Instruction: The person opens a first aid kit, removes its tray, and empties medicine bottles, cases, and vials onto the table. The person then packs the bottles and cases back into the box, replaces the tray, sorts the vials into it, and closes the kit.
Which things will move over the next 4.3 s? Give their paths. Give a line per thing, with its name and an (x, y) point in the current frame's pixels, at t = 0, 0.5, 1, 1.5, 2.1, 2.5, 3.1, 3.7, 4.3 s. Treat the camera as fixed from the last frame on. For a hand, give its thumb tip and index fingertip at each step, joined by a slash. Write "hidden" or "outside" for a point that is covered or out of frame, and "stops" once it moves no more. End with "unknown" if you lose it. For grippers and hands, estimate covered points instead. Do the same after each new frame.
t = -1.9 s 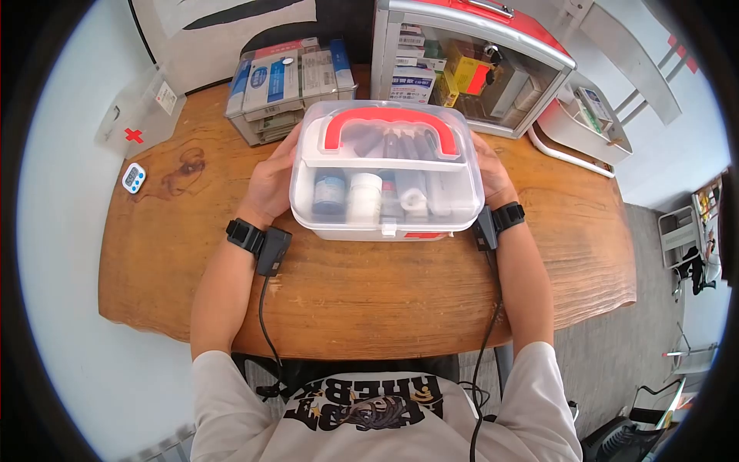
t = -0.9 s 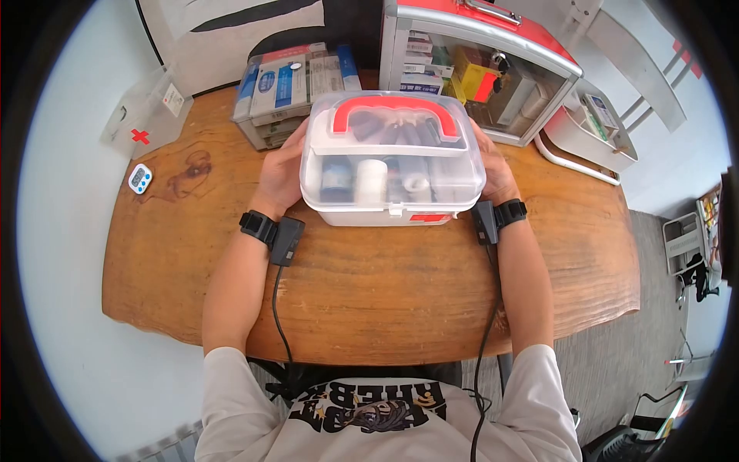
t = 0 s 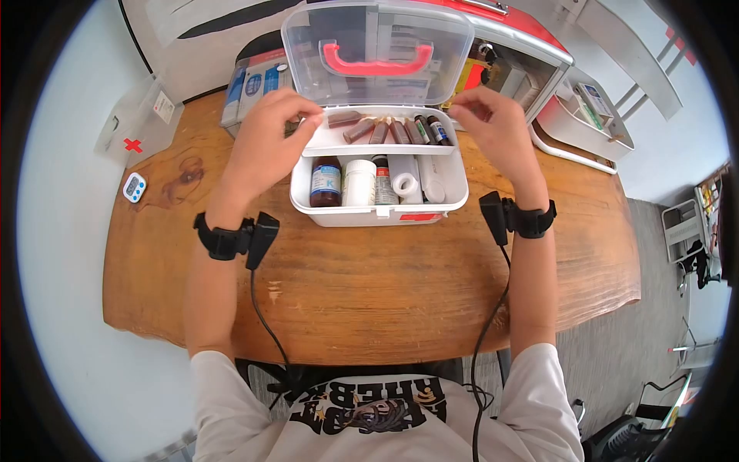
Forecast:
white plastic tray: (379, 132) (379, 132) (382, 131) (376, 120) (383, 263) (385, 275) stops
small brown pointed vial: (344, 119) (344, 119) (344, 119) (344, 119) (344, 119) (344, 119) (327, 255) (259, 188) (260, 197)
small brown pointed vial: (359, 131) (359, 131) (359, 131) (359, 131) (359, 131) (359, 131) (359, 131) (359, 131) (351, 294)
small dark vial with blue label: (439, 131) (439, 131) (439, 131) (439, 131) (439, 131) (439, 131) (460, 253) (492, 188) (495, 192)
small dark vial with green label: (424, 129) (424, 129) (424, 129) (424, 129) (424, 129) (424, 129) (424, 129) (424, 129) (415, 276)
left hand: (311, 114)/(308, 106) (338, 118)/(344, 104) (324, 158)/(322, 145) (319, 156)/(321, 146) (302, 311)/(296, 305) (332, 306)/(328, 297) (318, 273)/(319, 256) (260, 198)/(253, 187) (346, 278)/(332, 265)
right hand: (457, 106)/(459, 106) (436, 131)/(434, 118) (448, 152)/(451, 140) (445, 145)/(447, 135) (481, 282)/(488, 277) (449, 293)/(451, 286) (466, 262)/(453, 236) (497, 192)/(505, 174) (422, 274)/(414, 248)

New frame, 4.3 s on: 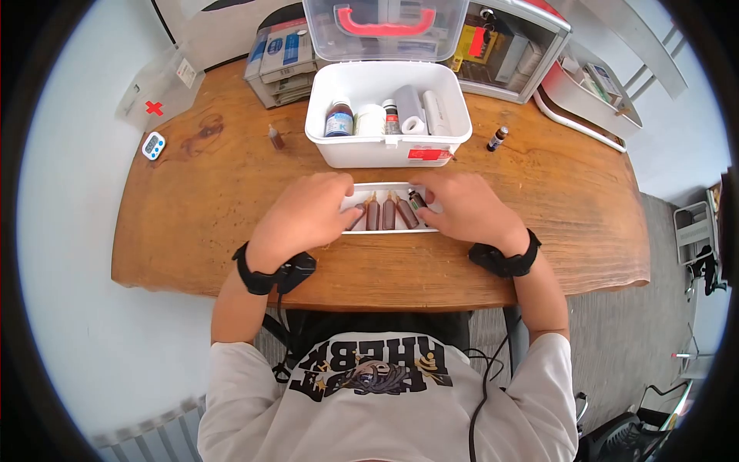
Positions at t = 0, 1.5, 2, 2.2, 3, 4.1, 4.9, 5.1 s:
small brown pointed vial: (354, 215) (253, 141) stops
small brown pointed vial: (373, 214) (373, 214) (371, 203) (360, 189) (239, 144) stops
small brown pointed vial: (388, 214) (388, 214) (388, 214) (388, 214) (388, 214) (557, 170) hidden hidden
small brown pointed vial: (406, 213) (406, 213) (422, 197) (510, 162) (532, 156) stops
small dark vial with green label: (418, 204) (512, 144) stops
left hand: (352, 211)/(340, 199) (274, 180)/(265, 175) (373, 213)/(364, 201) (353, 206)/(350, 195) (236, 153)/(222, 149) (334, 191)/(326, 184) (386, 125)/(356, 115) (389, 129)/(361, 125)
right hand: (426, 210)/(419, 184) (461, 201)/(469, 196) (424, 206)/(425, 196) (506, 172)/(502, 156) (541, 145)/(552, 138) (556, 164)/(559, 160) (402, 126)/(408, 94) (404, 125)/(410, 89)

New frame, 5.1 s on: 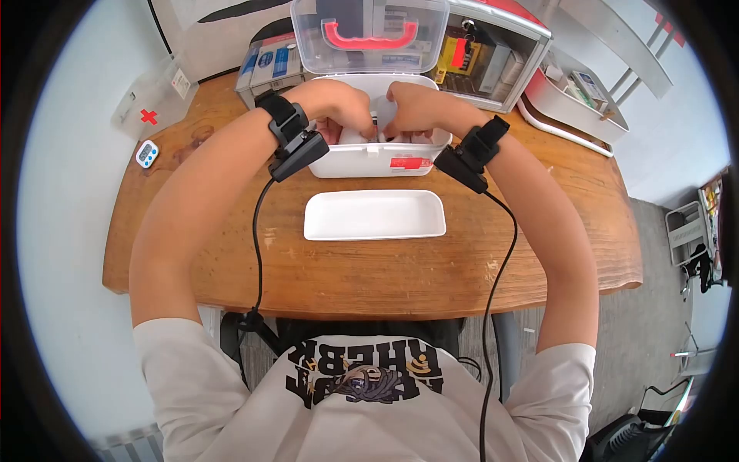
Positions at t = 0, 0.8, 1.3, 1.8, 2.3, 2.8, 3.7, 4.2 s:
wide white pill bottle: (352, 134) (246, 210) (265, 193) (248, 180) stops
gray oblong case: (387, 114) (487, 195) (481, 193) stops
white oblong case with strap: (418, 123) (418, 123) (418, 123) (416, 132) (420, 131) (425, 117) (494, 215) (494, 214)
brown bottle with blue label: (324, 130) (324, 130) (324, 130) (324, 130) (324, 130) (324, 135) (327, 132) (232, 81)
left hand: (372, 140)/(346, 136) (251, 212)/(259, 198) (255, 208)/(272, 178) (248, 194)/(245, 159) (330, 107)/(341, 93) (336, 115)/(325, 118) (334, 128)/(319, 121) (204, 70)/(203, 63)
right hand: (387, 135)/(393, 101) (512, 193)/(509, 187) (461, 115)/(454, 107) (434, 135)/(414, 136) (424, 123)/(392, 120) (443, 96)/(424, 88) (511, 221)/(514, 204) (505, 189)/(509, 179)

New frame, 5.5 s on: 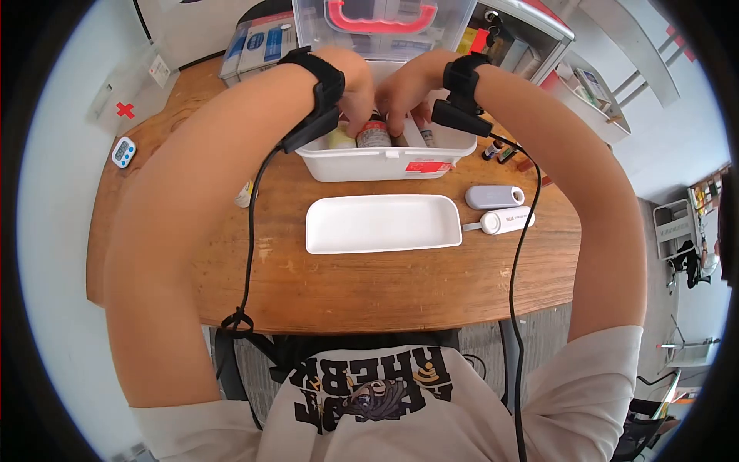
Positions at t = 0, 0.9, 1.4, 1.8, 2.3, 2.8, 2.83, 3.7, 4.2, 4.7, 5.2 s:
small white bottle with yellow-green label: (341, 137) (305, 79) (126, 183) (142, 199) (151, 205) (135, 171) (135, 171) (136, 197) stops
flat white bottle with tan label: (411, 132) (606, 199) (589, 216) (592, 222) stops
dark bottle with red and gray label: (373, 132) (373, 132) (373, 132) (373, 132) (373, 132) (373, 132) (373, 132) (372, 129) (588, 149) (569, 201) (560, 198)
slim white spray bottle with blue label: (427, 135) (427, 135) (427, 135) (427, 135) (427, 135) (427, 135) (427, 135) (427, 135) (427, 135) (427, 135) (411, 119)
left hand: (350, 132)/(339, 121) (271, 80)/(291, 48) (118, 191)/(121, 167) (137, 202)/(136, 186) (150, 216)/(149, 190) (143, 159)/(140, 146) (141, 160)/(138, 148) (125, 125)/(124, 94) (375, 98)/(385, 80) (361, 130)/(383, 109) (388, 104)/(383, 89)
right hand: (391, 137)/(393, 132) (603, 172)/(601, 153) (595, 198)/(596, 185) (602, 180)/(601, 164) (587, 162)/(587, 147) (479, 106)/(479, 94) (465, 101)/(464, 88) (382, 152)/(359, 117) (579, 157)/(595, 96) (574, 206)/(580, 175) (581, 189)/(583, 169)

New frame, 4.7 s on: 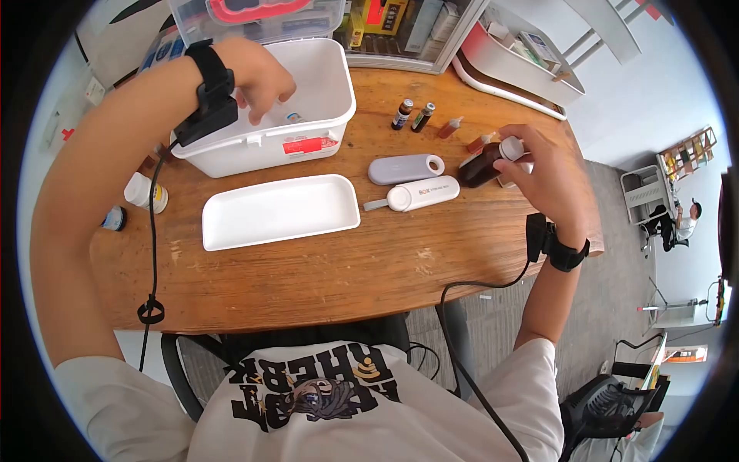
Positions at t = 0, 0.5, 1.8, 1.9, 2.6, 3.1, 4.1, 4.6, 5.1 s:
wide white pill bottle: (147, 193) (147, 193) (147, 193) (147, 193) (147, 193) (147, 193) (117, 171) (219, 88) (231, 129)
flat white bottle with tan label: (487, 181) (487, 181) (487, 181) (487, 181) (487, 181) (487, 181) (487, 181) (513, 169) (515, 165)
dark bottle with red and gray label: (488, 163) (480, 160) (481, 161) (483, 161) (478, 160) (478, 89) (248, 119) stops
slim white spray bottle with blue label: (292, 115) (274, 98) (121, 228) (121, 228) (188, 102) (263, 126) hidden hidden hidden
left hand: (249, 119)/(277, 93) (261, 88)/(259, 73) (115, 231)/(109, 207) (115, 225)/(113, 204) (214, 71)/(211, 51) (181, 88)/(180, 74) (118, 172)/(106, 144) (237, 88)/(253, 59) (265, 136)/(237, 125)
right hand: (500, 169)/(506, 132) (508, 149)/(510, 125) (523, 156)/(527, 135) (518, 156)/(523, 136) (501, 154)/(510, 128) (523, 72)/(532, 49) (507, 100)/(522, 93) (537, 168)/(547, 155) (530, 169)/(539, 153)

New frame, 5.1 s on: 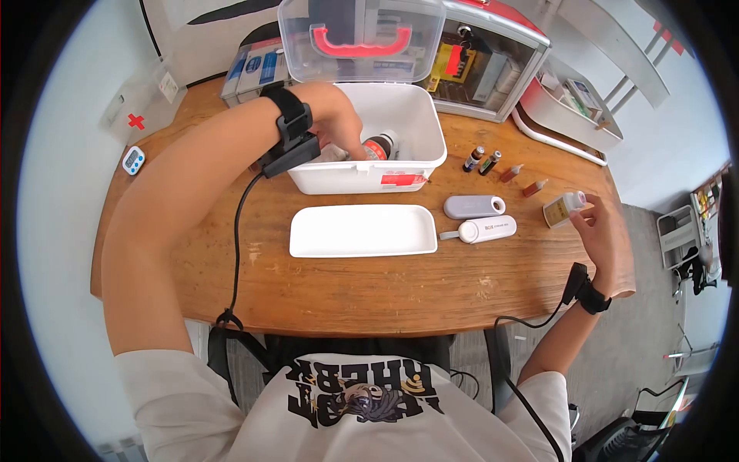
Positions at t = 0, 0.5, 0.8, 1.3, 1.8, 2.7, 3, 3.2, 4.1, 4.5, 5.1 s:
wide white pill bottle: (333, 152) (316, 155) stops
white oblong case with strap: (487, 229) (487, 229) (487, 229) (487, 229) (487, 229) (484, 229) (483, 230) (482, 230) (492, 236) (439, 115) (375, 143)
brown bottle with blue label: (183, 204) (183, 204) (183, 204) (179, 204) (212, 121) (327, 139) stops
small white bottle with yellow-green label: (146, 200) (146, 200) (146, 200) (146, 200) (146, 200) (146, 200) (146, 200) (148, 203) (361, 140) (403, 133) (403, 133)
flat white bottle with tan label: (563, 208) (588, 194) (481, 112) (383, 146) (383, 146) (383, 146) (383, 146) (383, 146) (383, 146) (383, 146) hidden
left hand: (359, 163)/(328, 149) (292, 87)/(280, 92) (176, 158)/(167, 147) (180, 203)/(170, 171) (207, 122)/(199, 81) (179, 152)/(173, 135) (145, 214)/(129, 184) (153, 211)/(138, 186) (353, 121)/(331, 108) (256, 107)/(248, 114) (197, 141)/(193, 138)
right hand: (574, 212)/(582, 198) (602, 186)/(605, 183) (509, 80)/(509, 63) (409, 97)/(420, 91) (503, 164)/(508, 156) (493, 243)/(492, 221) (488, 242)/(487, 221) (485, 245)/(485, 220) (493, 251)/(490, 216) (433, 107)/(439, 75) (482, 192)/(478, 177)

